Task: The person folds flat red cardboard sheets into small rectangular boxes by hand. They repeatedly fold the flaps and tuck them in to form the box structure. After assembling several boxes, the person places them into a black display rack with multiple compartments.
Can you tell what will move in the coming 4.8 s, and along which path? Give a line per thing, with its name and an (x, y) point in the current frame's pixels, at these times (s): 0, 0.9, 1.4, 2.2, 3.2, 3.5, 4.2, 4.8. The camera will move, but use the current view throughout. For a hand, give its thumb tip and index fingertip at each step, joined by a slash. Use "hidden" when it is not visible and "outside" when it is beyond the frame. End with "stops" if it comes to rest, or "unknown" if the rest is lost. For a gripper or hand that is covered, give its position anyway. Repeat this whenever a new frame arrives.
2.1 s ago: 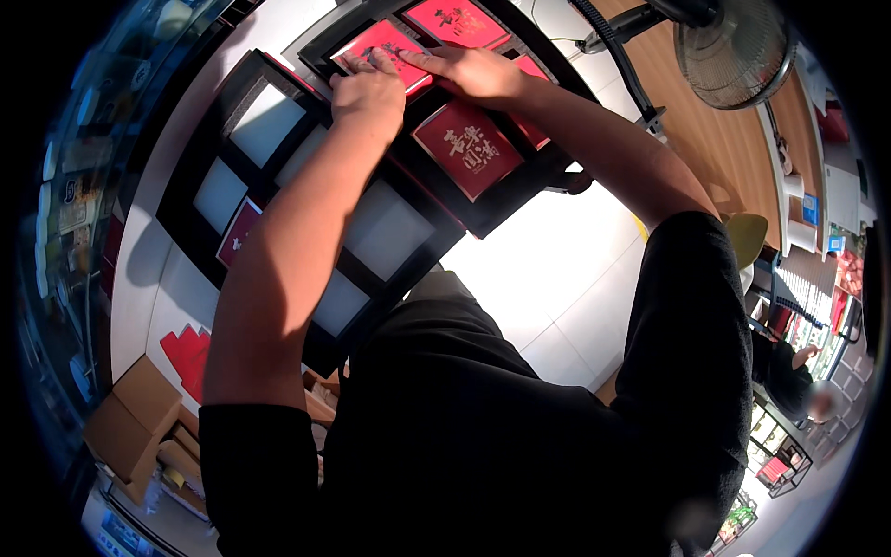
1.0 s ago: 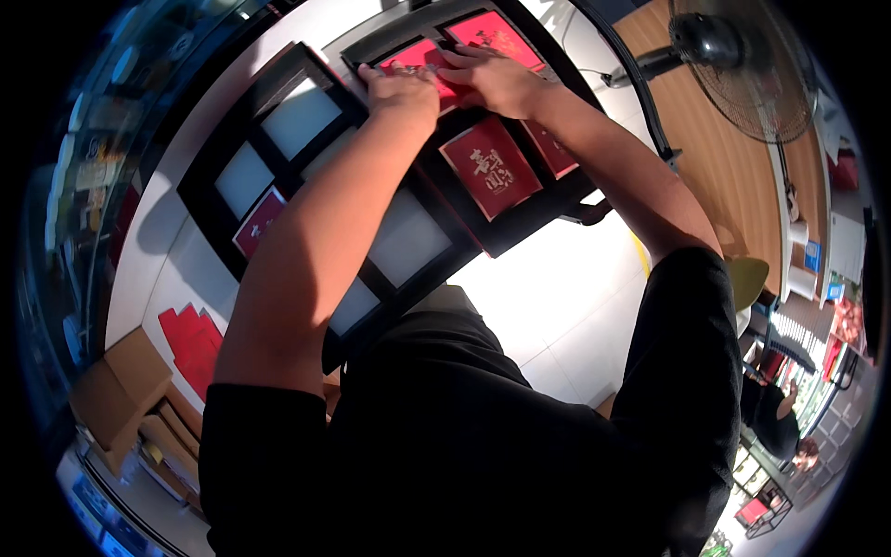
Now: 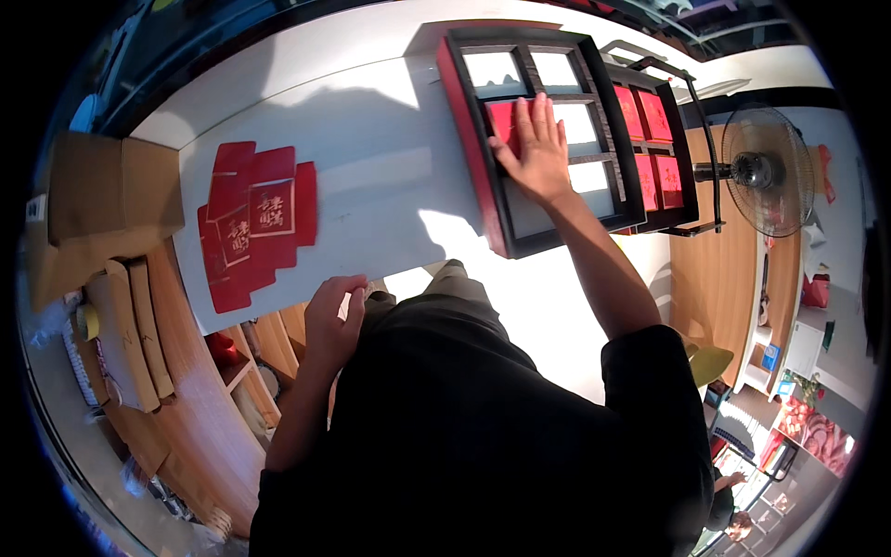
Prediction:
red cardboard box with gold lettering: (271, 209) (282, 199) (313, 212) (239, 233) (261, 316) (272, 312) (225, 334) (216, 287)
left hand: (359, 290)/(362, 281) (267, 260)/(248, 241) (299, 264)/(300, 238) (225, 237)/(230, 201) (280, 286)/(251, 254) (287, 283)/(265, 258) (239, 326)/(215, 271) (226, 296)/(187, 238)
right hand: (492, 142)/(527, 97) (327, 191)/(339, 179) (369, 207)/(369, 205) (304, 227)/(346, 157) (292, 276)/(279, 262) (299, 266)/(286, 247) (272, 336)/(255, 233) (265, 320)/(280, 236)

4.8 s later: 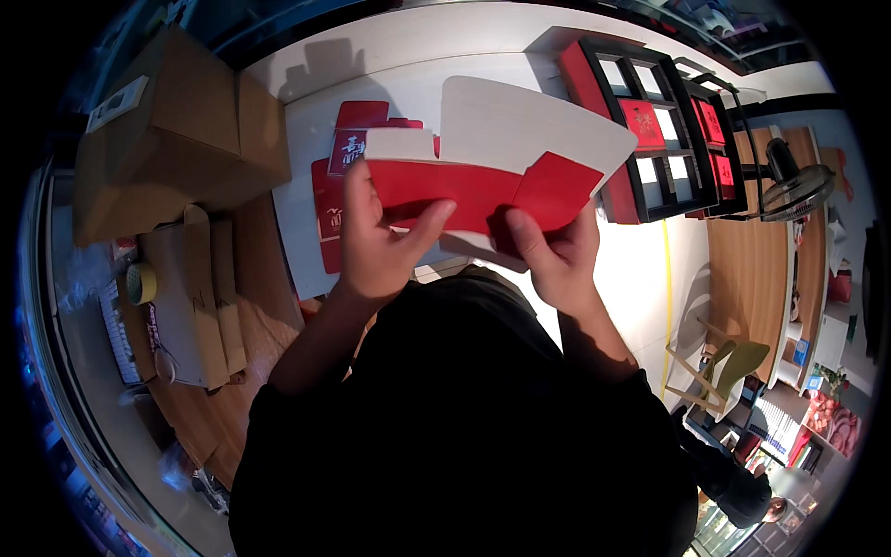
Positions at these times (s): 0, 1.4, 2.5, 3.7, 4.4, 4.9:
red cardboard box with gold lettering: (480, 188) (488, 243) (468, 258) (453, 257) (393, 148) (464, 218)
left hand: (451, 212)/(404, 148) (452, 236)/(442, 192) (455, 257)/(449, 197) (428, 224)/(442, 192) (306, 155)/(318, 127) (437, 236)/(373, 137)
right hand: (505, 236)/(535, 159) (518, 248)/(544, 188) (509, 244)/(516, 205) (494, 263)/(476, 201) (519, 235)/(550, 134) (499, 252)/(581, 123)

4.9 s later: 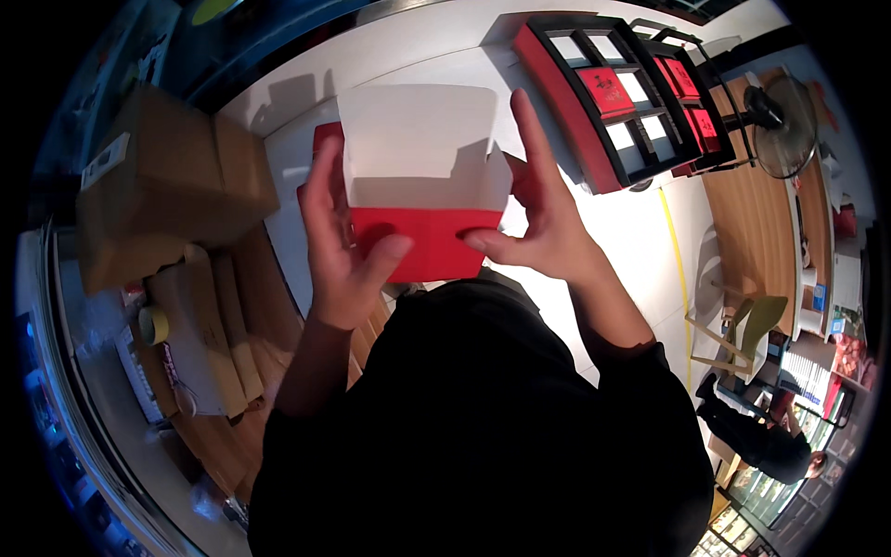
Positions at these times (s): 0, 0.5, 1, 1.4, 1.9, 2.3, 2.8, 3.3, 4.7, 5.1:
red cardboard box with gold lettering: (422, 209) (436, 233) (410, 233) (414, 235) (427, 242) (433, 241) (432, 240) (432, 249) (441, 251) (440, 241)
left hand: (400, 230)/(329, 152) (412, 245)/(396, 206) (423, 255)/(358, 162) (425, 257)/(375, 184) (424, 261)/(400, 192) (425, 249)/(408, 184) (413, 233)/(396, 160) (383, 208)/(400, 178) (421, 238)/(412, 175) (446, 255)/(413, 167)
right hand: (465, 236)/(518, 96) (482, 246)/(467, 174) (454, 209)/(430, 179) (451, 251)/(423, 195) (458, 269)/(440, 202) (460, 243)/(448, 186) (467, 215)/(449, 172) (469, 231)/(441, 195) (477, 265)/(460, 219) (467, 264)/(458, 199)

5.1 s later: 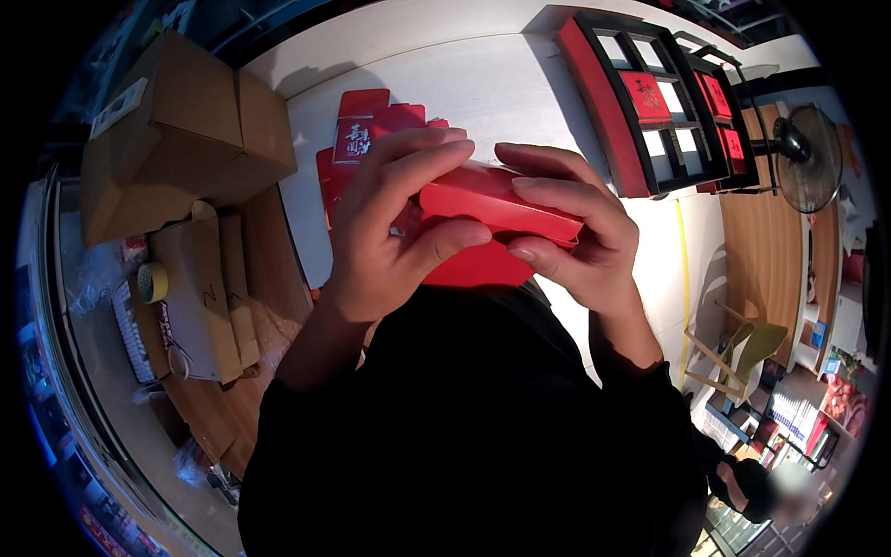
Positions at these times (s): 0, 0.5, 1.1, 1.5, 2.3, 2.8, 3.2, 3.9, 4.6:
red cardboard box with gold lettering: (483, 223) (469, 146) (452, 154) (458, 153) (482, 207) (473, 176) (691, 92) (675, 93) (533, 121)
left hand: (486, 238)/(465, 140) (489, 223)/(427, 92) (478, 217)/(410, 94) (478, 216)/(418, 95) (443, 182)/(444, 132) (408, 146)/(408, 117) (437, 179)/(433, 156) (400, 226)/(396, 213) (522, 152)/(487, 100)
right hand: (507, 251)/(510, 180) (529, 120)/(520, 85) (486, 146)/(478, 76) (496, 144)/(484, 82) (512, 207)/(496, 151) (519, 222)/(529, 145) (685, 123)/(704, 101) (665, 111)/(688, 90) (616, 184)/(645, 116)

